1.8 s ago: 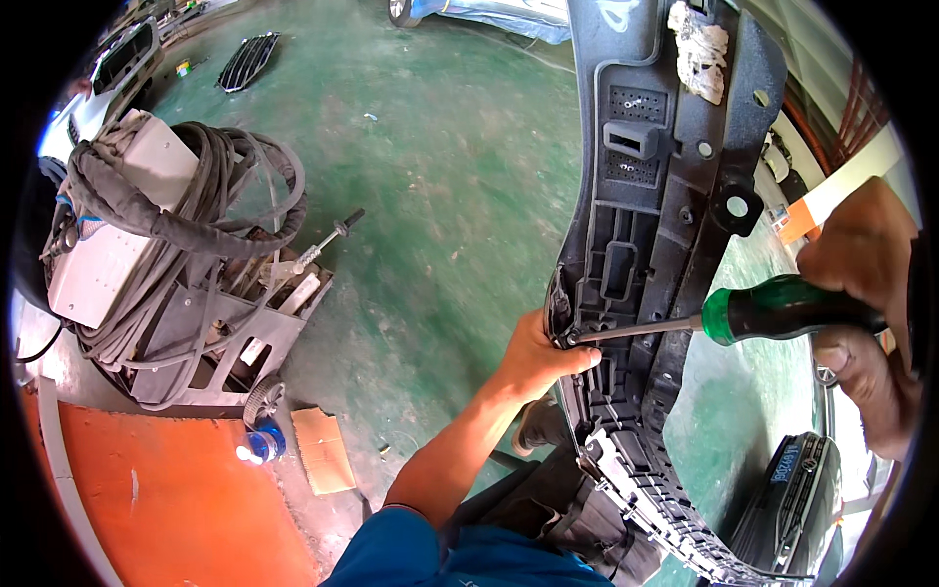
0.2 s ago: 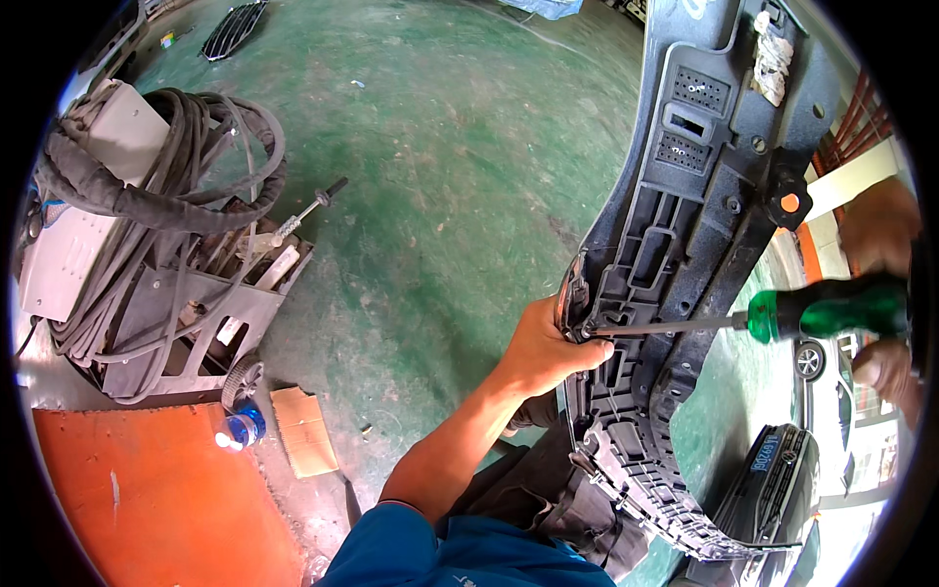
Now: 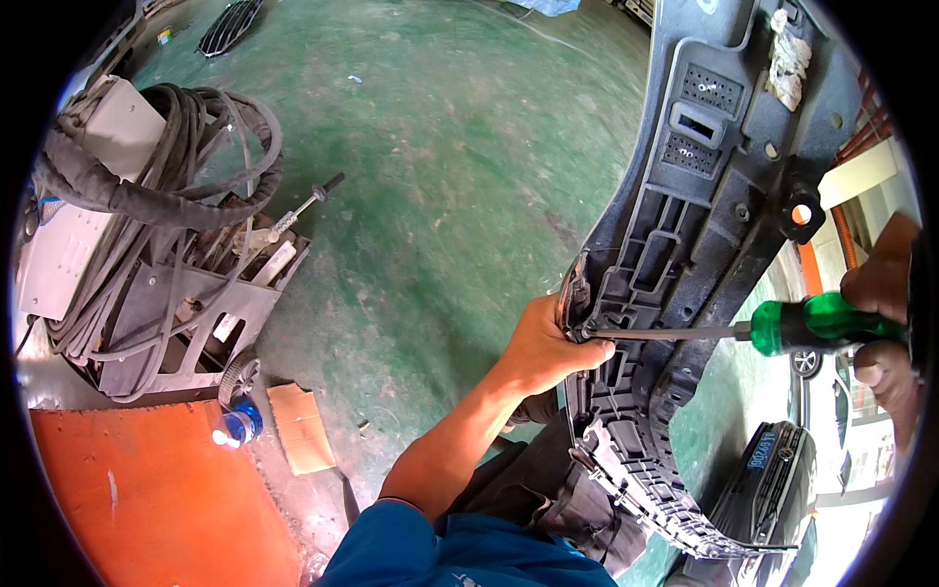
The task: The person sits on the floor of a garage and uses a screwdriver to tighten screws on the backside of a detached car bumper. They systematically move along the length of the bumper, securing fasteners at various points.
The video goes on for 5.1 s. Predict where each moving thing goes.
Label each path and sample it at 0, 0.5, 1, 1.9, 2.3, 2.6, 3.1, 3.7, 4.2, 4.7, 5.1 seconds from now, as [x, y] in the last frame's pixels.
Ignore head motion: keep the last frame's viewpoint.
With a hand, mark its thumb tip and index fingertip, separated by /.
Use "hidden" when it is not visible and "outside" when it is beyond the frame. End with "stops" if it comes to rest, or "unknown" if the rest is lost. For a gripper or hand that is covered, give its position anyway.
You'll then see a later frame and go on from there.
black plastic car bumper: [640, 361] [642, 371] [648, 379] [638, 373] [643, 388] [645, 390] [632, 387] [615, 399] [622, 451] [645, 465] [649, 467]
green-handled screwdriver: [756, 330] [757, 349] [753, 349] [746, 342] [746, 361] [740, 351] [721, 357] [813, 473] [706, 517] [693, 522] [685, 519]
left hand: [606, 352]/[604, 330] [614, 358]/[611, 343] [621, 365]/[621, 347] [611, 356]/[613, 342] [620, 368]/[621, 349] [618, 370]/[615, 355] [601, 369]/[604, 343] [583, 349]/[590, 306] [490, 266]/[511, 223] [494, 131]/[511, 124] [527, 106]/[501, 104]
right hand: [874, 358]/[853, 232] [869, 490]/[862, 395] [836, 396]/[836, 340] [825, 373]/[815, 310] [808, 388]/[802, 308] [798, 385]/[793, 292] [764, 432]/[777, 309] [795, 491]/[796, 461] [690, 535]/[697, 512] [677, 522]/[681, 523] [674, 517]/[678, 520]

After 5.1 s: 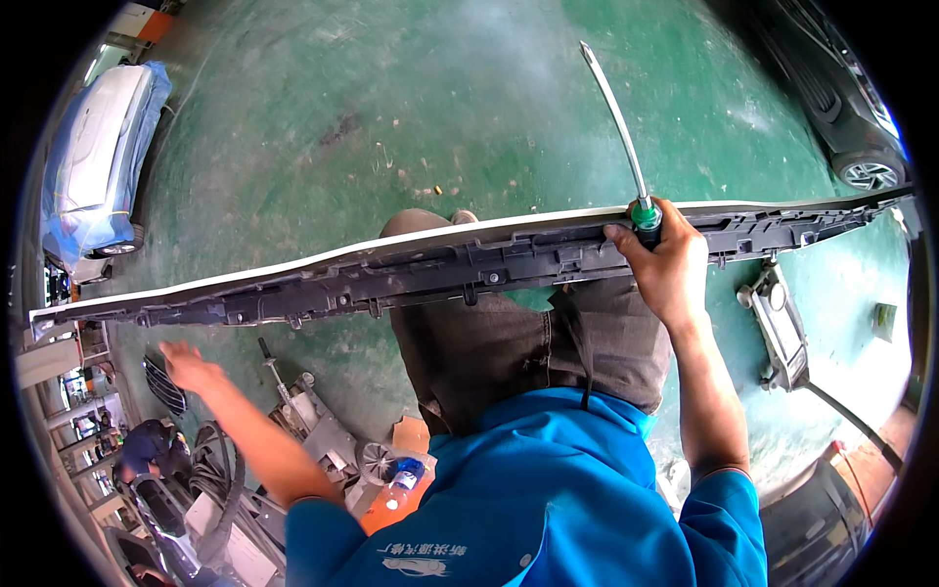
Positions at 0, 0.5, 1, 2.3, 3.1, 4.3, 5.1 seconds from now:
black plastic car bumper: [462, 264] [481, 258] [530, 255] [582, 262] [554, 248] stops
green-handled screwdriver: [643, 203] [636, 203] [626, 215] [682, 243] [657, 234] [650, 248] [653, 244]
left hand: [162, 341]/[169, 340] [521, 369]/[529, 362] [518, 361]/[523, 347] [325, 240]/[320, 227] [603, 287]/[604, 273] [608, 281]/[616, 264] [605, 276]/[605, 279]
right hand: [613, 228]/[637, 213] [611, 227]/[635, 206] [611, 238]/[638, 220] [671, 264]/[688, 241] [648, 257]/[659, 239] [650, 271]/[654, 241] [650, 266]/[655, 237]

